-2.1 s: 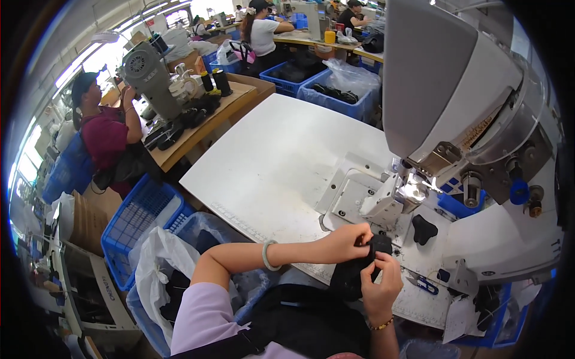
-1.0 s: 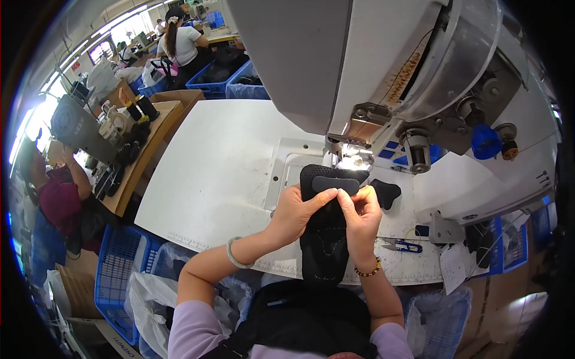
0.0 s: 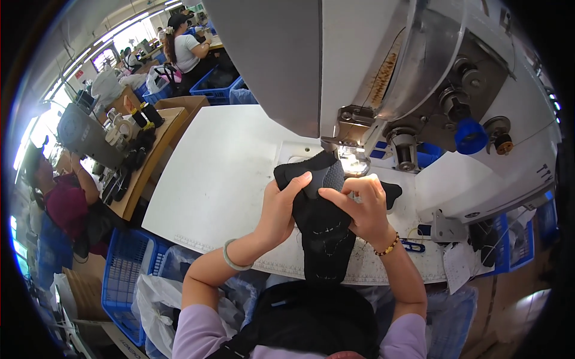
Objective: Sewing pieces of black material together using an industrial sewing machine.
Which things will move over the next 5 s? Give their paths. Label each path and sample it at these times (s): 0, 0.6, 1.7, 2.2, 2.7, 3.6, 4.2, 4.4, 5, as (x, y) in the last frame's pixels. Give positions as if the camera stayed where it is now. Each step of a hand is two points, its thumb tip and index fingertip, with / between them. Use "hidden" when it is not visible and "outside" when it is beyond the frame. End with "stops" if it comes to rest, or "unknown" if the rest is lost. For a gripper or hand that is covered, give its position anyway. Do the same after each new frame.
black mesh shoe tongue: (316, 193) (331, 182) (330, 187) (328, 182) stops
small black T-shaped patch: (312, 182) (325, 167) (328, 172) (324, 166) (318, 163) (307, 174) (314, 182) (316, 180) (324, 180)
left hand: (309, 173)/(315, 175) (323, 154)/(330, 158) (328, 167)/(330, 164) (324, 158)/(328, 150) (322, 158)/(327, 161) (322, 168)/(324, 160) (317, 165)/(322, 156) (320, 167)/(323, 159) (326, 167)/(327, 167)
right hand: (334, 207)/(322, 193) (336, 197)/(340, 173) (341, 205)/(337, 183) (353, 199)/(337, 175) (363, 197)/(352, 180) (364, 176)/(375, 160) (383, 175)/(386, 169) (377, 180)/(384, 172) (356, 194)/(365, 182)

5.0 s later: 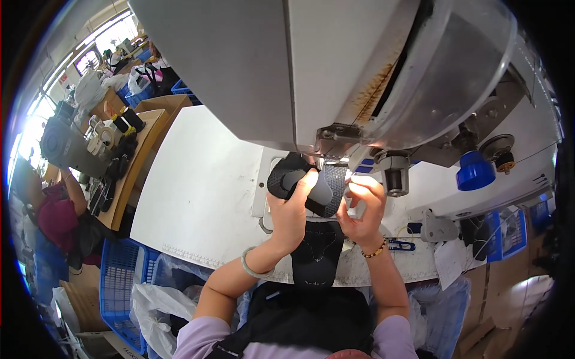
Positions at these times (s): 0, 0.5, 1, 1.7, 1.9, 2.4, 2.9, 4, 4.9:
black mesh shoe tongue: (316, 187) (309, 184) (323, 185) (323, 184) (317, 182) (317, 176) (320, 175) (315, 193) (321, 189)
small black T-shaped patch: (308, 186) (304, 182) (317, 178) (321, 182) hidden hidden hidden (305, 193) (318, 185)
left hand: (309, 173)/(311, 173) (262, 191)/(263, 174) (308, 202)/(323, 190) (302, 191)/(319, 178) (295, 180)/(311, 170) (298, 172)/(305, 164) (295, 179)/(308, 171) (289, 192)/(310, 176) (293, 199)/(312, 174)
right hand: (342, 197)/(352, 187) (339, 197)/(330, 192) (344, 196)/(341, 193) (339, 198)/(332, 190) (330, 196)/(328, 188) (332, 189)/(331, 175) (321, 200)/(317, 191) (329, 197)/(336, 187) (333, 209)/(329, 202)

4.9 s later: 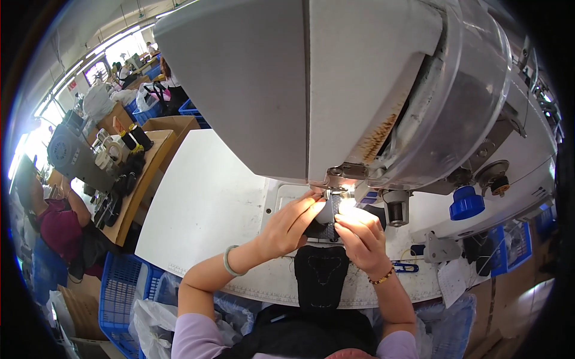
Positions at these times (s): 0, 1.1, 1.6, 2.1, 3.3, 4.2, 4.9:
black mesh shoe tongue: (327, 215) (315, 201) (308, 198) (308, 204) (312, 212) (333, 221) (321, 217)
small black T-shaped patch: (324, 212) (311, 200) (304, 195) (304, 197) (307, 199) (320, 212) (312, 199)
left hand: (300, 224)/(319, 201) (296, 181)/(299, 165) (310, 177)/(315, 169) (309, 182)/(314, 175) (310, 201)/(314, 193) (329, 217)/(328, 206) (312, 198)/(317, 194)
right hand: (339, 234)/(335, 228) (337, 216)/(336, 204) (340, 216)/(339, 205) (341, 218)/(341, 209) (332, 231)/(323, 224) (350, 224)/(354, 210) (357, 226)/(346, 217)

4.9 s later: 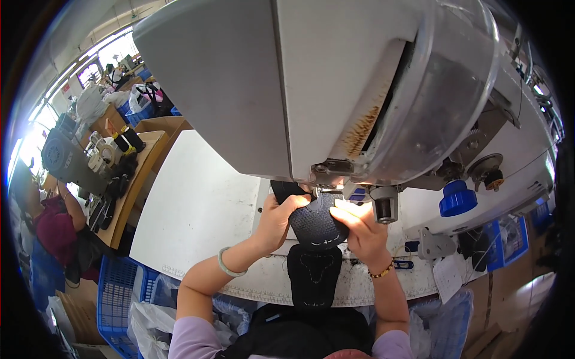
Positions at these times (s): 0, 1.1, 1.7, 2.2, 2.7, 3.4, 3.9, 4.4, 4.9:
black mesh shoe tongue: (312, 215) (261, 177) (207, 226) stops
small black T-shaped patch: (303, 197) (256, 171) (207, 219) stops
black mesh shoe tongue: (314, 276) (314, 276) (314, 276) (315, 274) (319, 249) (310, 239) (309, 238) (306, 217) (311, 215)
small black T-shaped patch: (370, 216) (370, 216) (366, 211) (316, 259) (323, 236) (316, 222) (313, 218) (301, 197) (305, 194)
left hand: (303, 196)/(308, 192) (254, 172)/(256, 171) (302, 265)/(303, 245) (302, 264)/(299, 250) (314, 238)/(320, 229) (310, 227)/(316, 227) (306, 221)/(313, 219) (295, 192)/(304, 193) (298, 188)/(307, 189)
right hand: (349, 223)/(337, 214) (401, 196)/(402, 188) (370, 219)/(377, 215) (317, 274)/(322, 271) (319, 256)/(325, 253) (322, 229)/(333, 235) (334, 238)/(330, 238) (325, 222)/(316, 203) (325, 227)/(318, 203)

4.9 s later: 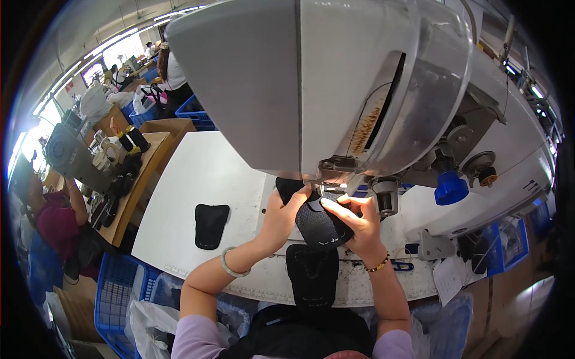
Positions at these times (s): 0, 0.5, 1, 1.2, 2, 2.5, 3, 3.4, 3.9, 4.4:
small black T-shaped patch: (310, 196) (310, 202) (308, 195) (302, 194) (293, 202) (298, 208) (305, 212) (310, 211) (311, 209) (317, 207)
left hand: (304, 189)/(312, 191) (310, 195)/(315, 192) (307, 187)/(312, 191) (310, 190)/(313, 197) (310, 197)/(312, 190) (302, 191)/(306, 185) (310, 201)/(312, 198) (310, 202)/(312, 201) (287, 222)/(299, 212) (316, 228)/(327, 216)
right hand: (328, 228)/(323, 203) (330, 230)/(322, 210) (339, 228)/(327, 212) (343, 228)/(332, 211) (361, 201)/(359, 203) (352, 201)/(359, 191) (335, 224)/(334, 221) (335, 226)/(336, 221) (340, 222)/(333, 218) (343, 226)/(340, 222)

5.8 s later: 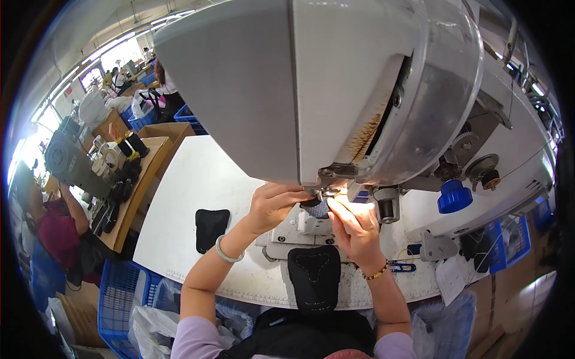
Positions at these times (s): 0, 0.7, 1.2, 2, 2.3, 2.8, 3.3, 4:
black mesh shoe tongue: (317, 206) (321, 208) (323, 207) (321, 221) (321, 213) (317, 207) (299, 202) (302, 214)
small black T-shaped patch: hidden hidden (322, 207) (321, 219) (318, 212) (312, 206) (295, 198) (295, 199)
left hand: (298, 201)/(306, 193) (293, 213)/(310, 204) (294, 224)/(310, 206) (303, 228)/(317, 207) (299, 215)/(312, 200) (298, 209)/(304, 196) (298, 183)/(304, 177) (302, 199)/(307, 192)
right hand: (330, 218)/(329, 205) (327, 224)/(327, 216) (331, 217)/(331, 206) (333, 236)/(333, 231) (333, 230)/(325, 223) (328, 222)/(326, 211) (327, 217)/(328, 206) (318, 229)/(307, 218)

